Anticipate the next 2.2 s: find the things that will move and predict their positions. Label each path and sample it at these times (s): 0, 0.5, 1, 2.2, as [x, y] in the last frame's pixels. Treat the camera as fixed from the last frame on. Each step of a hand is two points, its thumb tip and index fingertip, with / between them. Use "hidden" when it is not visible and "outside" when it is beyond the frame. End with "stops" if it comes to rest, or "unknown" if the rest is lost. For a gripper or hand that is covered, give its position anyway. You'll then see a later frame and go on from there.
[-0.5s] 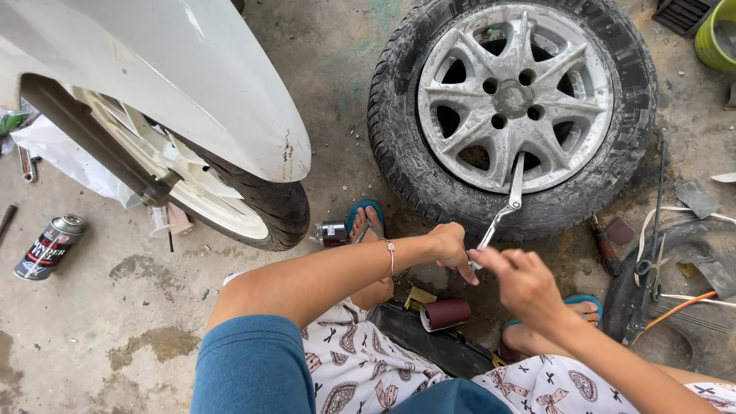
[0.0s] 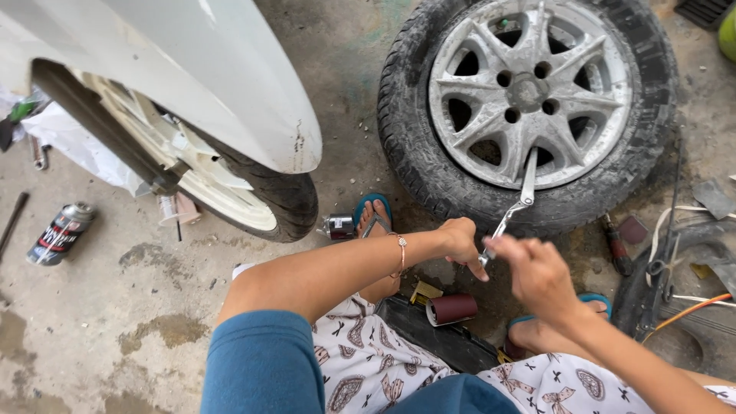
right hand: [509, 253]/[495, 241] [519, 231]/[503, 217] [517, 239]/[503, 228] [526, 230]/[515, 214]

